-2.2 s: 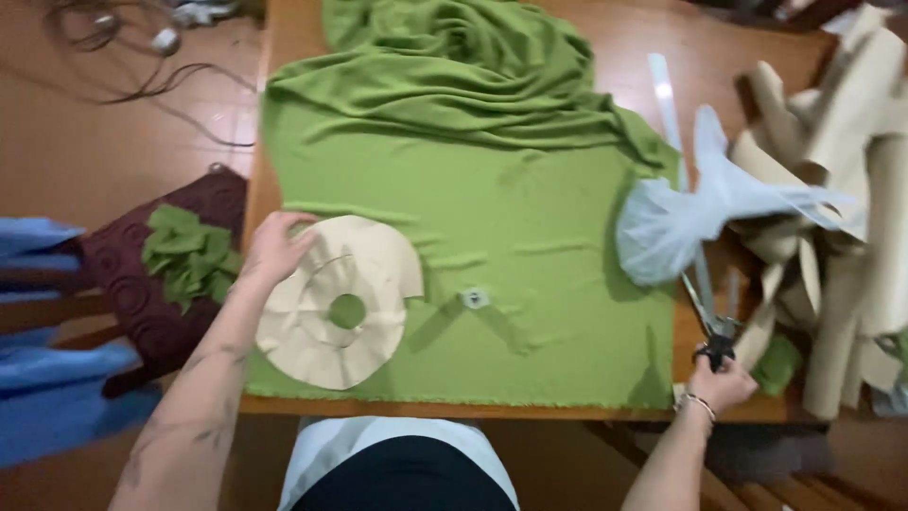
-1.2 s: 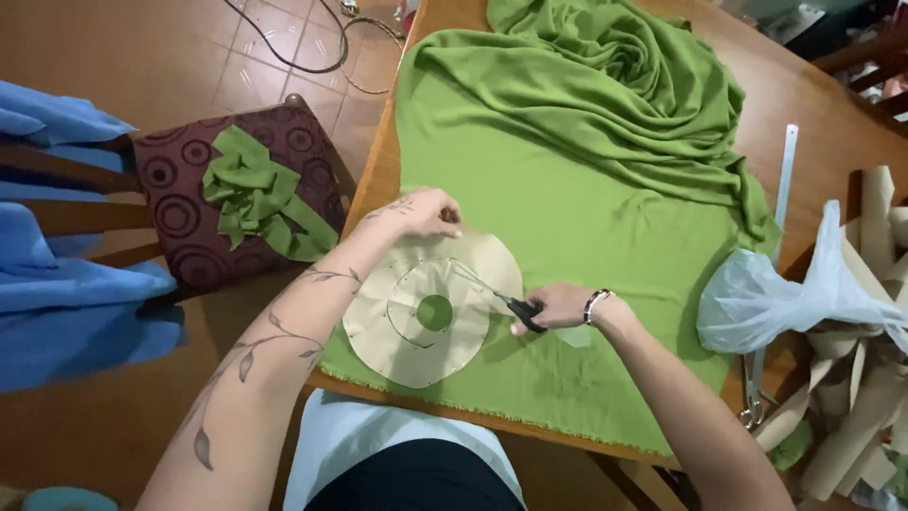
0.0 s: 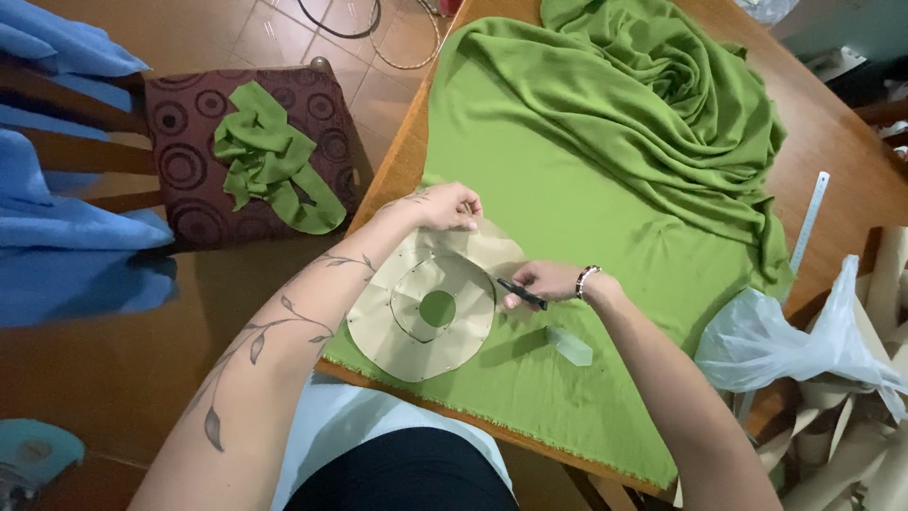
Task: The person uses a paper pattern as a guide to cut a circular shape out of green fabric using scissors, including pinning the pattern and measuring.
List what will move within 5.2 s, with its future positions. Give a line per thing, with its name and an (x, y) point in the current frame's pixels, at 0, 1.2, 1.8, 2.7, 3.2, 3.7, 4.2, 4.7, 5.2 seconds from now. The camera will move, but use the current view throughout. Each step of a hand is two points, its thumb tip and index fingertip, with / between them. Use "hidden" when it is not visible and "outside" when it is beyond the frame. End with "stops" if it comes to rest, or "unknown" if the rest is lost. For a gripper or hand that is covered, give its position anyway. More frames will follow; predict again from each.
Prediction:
black-handled scissors: (515, 291) (512, 273) (501, 259) (480, 245) (469, 241) (460, 239) (457, 235) (444, 232) (428, 231)
curved strip of beige paper: (490, 246) (492, 250) (490, 243) (479, 228) (475, 226) (471, 225) (460, 221) (454, 220) (477, 230)
left hand: (475, 236)/(475, 225) (477, 238)/(478, 227) (471, 225)/(468, 213) (419, 225)/(421, 217) (419, 226)/(422, 218) (420, 228)/(424, 216) (387, 236)/(388, 228) stops
right hand: (506, 310)/(525, 304) (521, 293)/(535, 287) (512, 274)/(527, 270) (501, 268)/(516, 252) (487, 265)/(500, 242) (480, 264)/(495, 238) (480, 255)/(489, 236) (469, 238)/(470, 235) (456, 250)/(464, 225)

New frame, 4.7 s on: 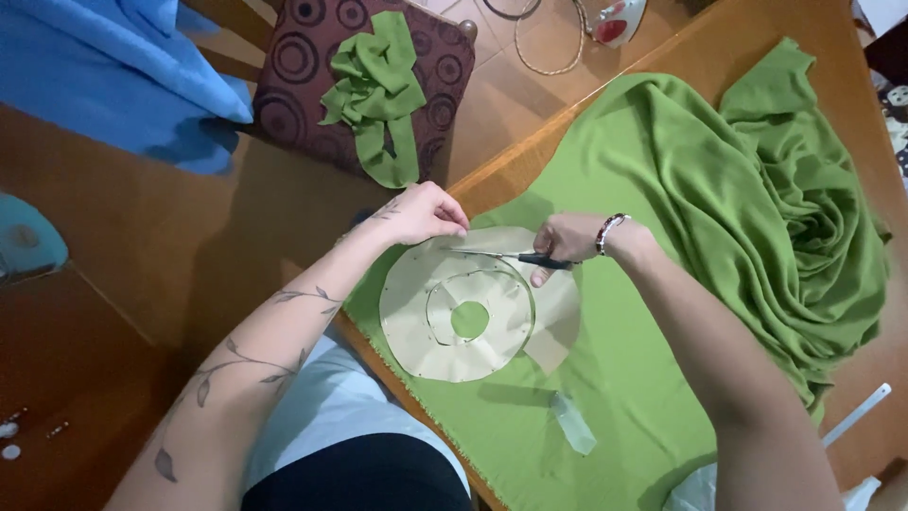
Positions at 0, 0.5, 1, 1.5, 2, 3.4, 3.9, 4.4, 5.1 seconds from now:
black-handled scissors: (519, 257) (507, 249) (497, 245) (488, 242) (475, 241) (446, 236) (472, 230) (709, 409) (595, 506)
curved strip of beige paper: (528, 247) (541, 267) (538, 269) (534, 265) (531, 262) (528, 254) (527, 265) (562, 296) (699, 401)
left hand: (465, 234)/(471, 227) (465, 236)/(469, 226) (441, 237)/(446, 232) (442, 240)/(448, 234) (444, 241)/(449, 232) (436, 237)/(448, 227) (437, 231)/(446, 223) (486, 249)/(480, 244) (680, 355)/(693, 352)
right hand: (542, 276)/(542, 272) (525, 281)/(543, 261) (528, 263)/(536, 256) (511, 274)/(529, 248) (497, 275)/(517, 241) (474, 262)/(480, 233) (496, 258)/(512, 239) (689, 432)/(683, 427) (571, 498)/(570, 498)

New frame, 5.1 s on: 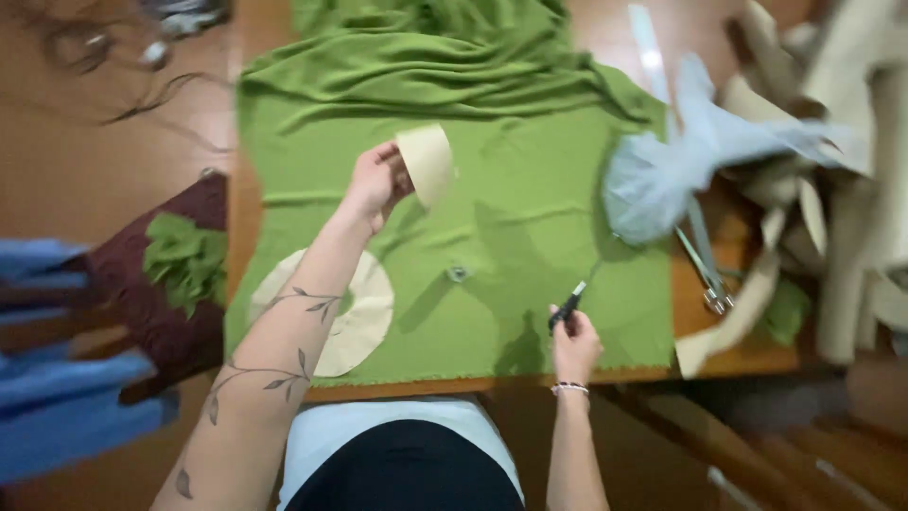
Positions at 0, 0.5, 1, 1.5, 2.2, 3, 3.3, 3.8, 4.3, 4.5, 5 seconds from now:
black-handled scissors: (575, 297) (574, 323) (586, 337) (493, 321) (262, 391) (252, 373) (256, 372) (258, 376) (343, 375) (454, 371) (598, 341)
curved strip of beige paper: (430, 160) (680, 192) (735, 214) stops
left hand: (410, 155)/(420, 145) (681, 202)/(682, 191) (713, 221)/(695, 227) (217, 264)/(222, 259) (240, 317)/(234, 310) (249, 327)/(239, 310) (250, 327)/(240, 310) (252, 328)/(242, 310) (231, 336)/(226, 318) (242, 344)/(232, 328) (244, 330)/(242, 327)
right hand: (553, 312)/(559, 314) (557, 344)/(558, 353) (568, 354)/(568, 360) (470, 337)/(479, 346) (247, 425)/(263, 431) (237, 390)/(249, 410) (236, 389)/(253, 409) (238, 396)/(254, 413) (316, 407)/(326, 394) (419, 394)/(424, 387) (575, 359)/(582, 356)

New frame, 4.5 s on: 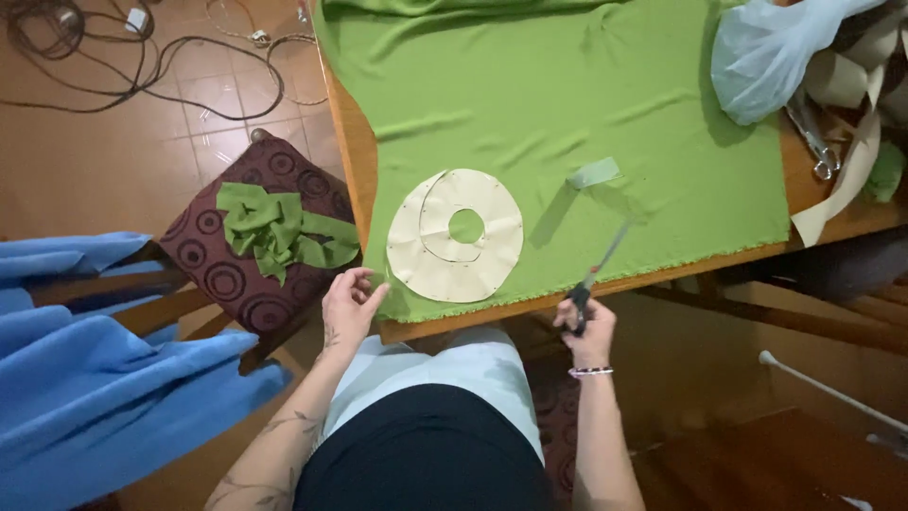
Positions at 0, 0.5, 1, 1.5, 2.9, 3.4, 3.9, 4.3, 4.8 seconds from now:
black-handled scissors: (590, 281) (712, 233) (745, 181) (758, 187) stops
left hand: (385, 289)/(371, 275) (377, 278)/(374, 275) (384, 271)/(381, 274) (397, 289)/(393, 274) (388, 281)/(385, 278) (396, 286)/(388, 269) (388, 279)/(388, 273) (352, 308)/(327, 290) (472, 204)/(445, 181)
right hand: (556, 310)/(562, 302) (691, 254)/(696, 251) (746, 203)/(750, 201) (649, 190)/(654, 177) (656, 181)/(660, 175) (644, 178)/(650, 173) (644, 183)/(649, 179) (610, 183)/(613, 180) (460, 165)/(459, 160)

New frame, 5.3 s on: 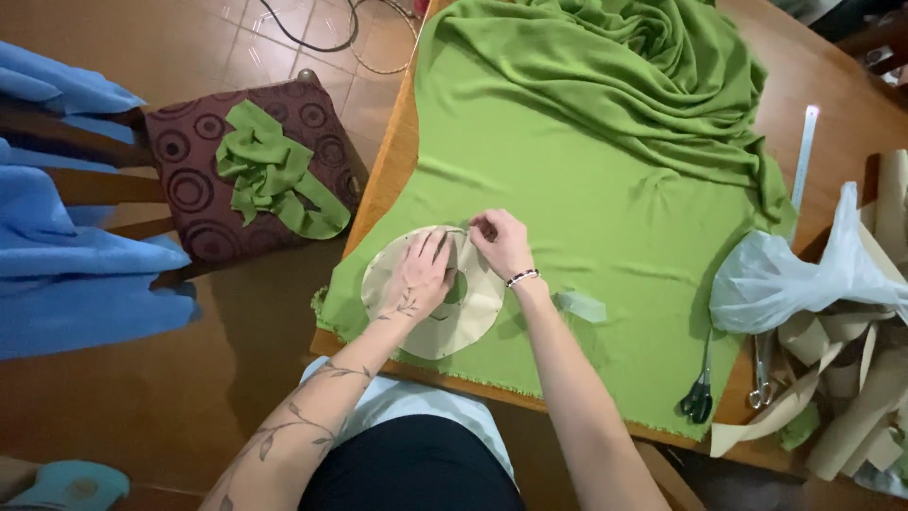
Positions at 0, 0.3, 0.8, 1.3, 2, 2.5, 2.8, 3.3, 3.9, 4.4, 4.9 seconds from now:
small clear plastic pin box: (582, 307) (582, 307) (582, 307) (582, 307) (584, 308) (569, 335) (574, 342) (565, 343) (584, 355) (653, 373) (774, 401)
left hand: (450, 270)/(451, 238) (451, 272)/(454, 238) (433, 271)/(437, 241) (431, 296)/(438, 271) (596, 330)/(599, 295) (574, 351)/(580, 327) (572, 358)/(578, 336) (572, 358)/(571, 335) (584, 372)/(593, 346) (663, 410)/(667, 363) (543, 377)/(547, 362)
right hand: (473, 230)/(473, 226) (474, 238)/(473, 234) (666, 342)/(675, 342) (609, 330)/(610, 325) (590, 318)/(598, 314) (615, 331)/(618, 327) (592, 342)/(589, 337) (592, 330)/(599, 318) (597, 357)/(593, 354) (624, 381)/(647, 363) (759, 396)/(778, 398)

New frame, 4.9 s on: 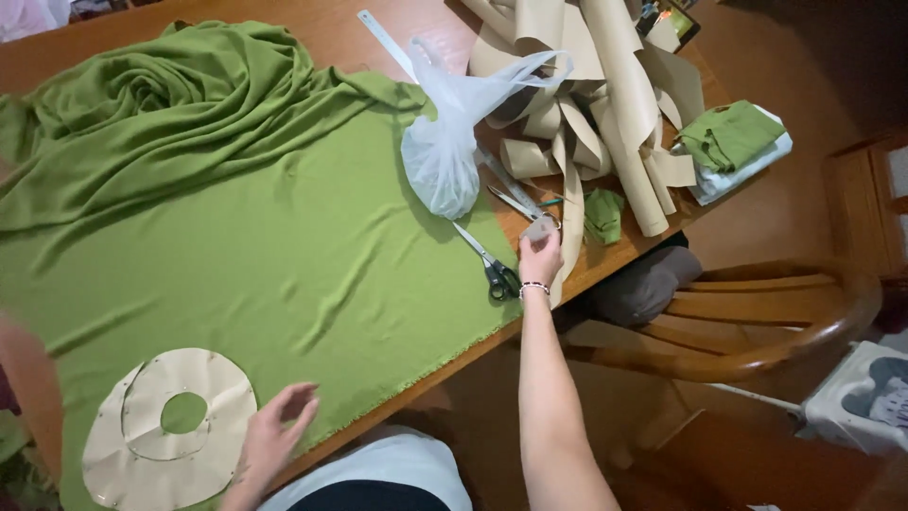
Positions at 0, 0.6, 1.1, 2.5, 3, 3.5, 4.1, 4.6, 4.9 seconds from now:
silver metal scissors: (521, 207) (521, 207) (521, 207) (284, 374) (224, 423) (276, 496) (255, 499) outside outside
left hand: (318, 409)/(320, 390) (267, 437)/(270, 422) (175, 476)/(175, 464) outside outside/(42, 510) (23, 459)/(29, 445) (16, 494)/(19, 479) outside/(4, 425) (12, 448)/(17, 439)
right hand: (526, 238)/(541, 224) (558, 245)/(556, 235) (547, 231)/(551, 230) (290, 394)/(306, 395) (220, 440)/(241, 456) (263, 489)/(276, 503) (242, 493)/(259, 500) outside outside

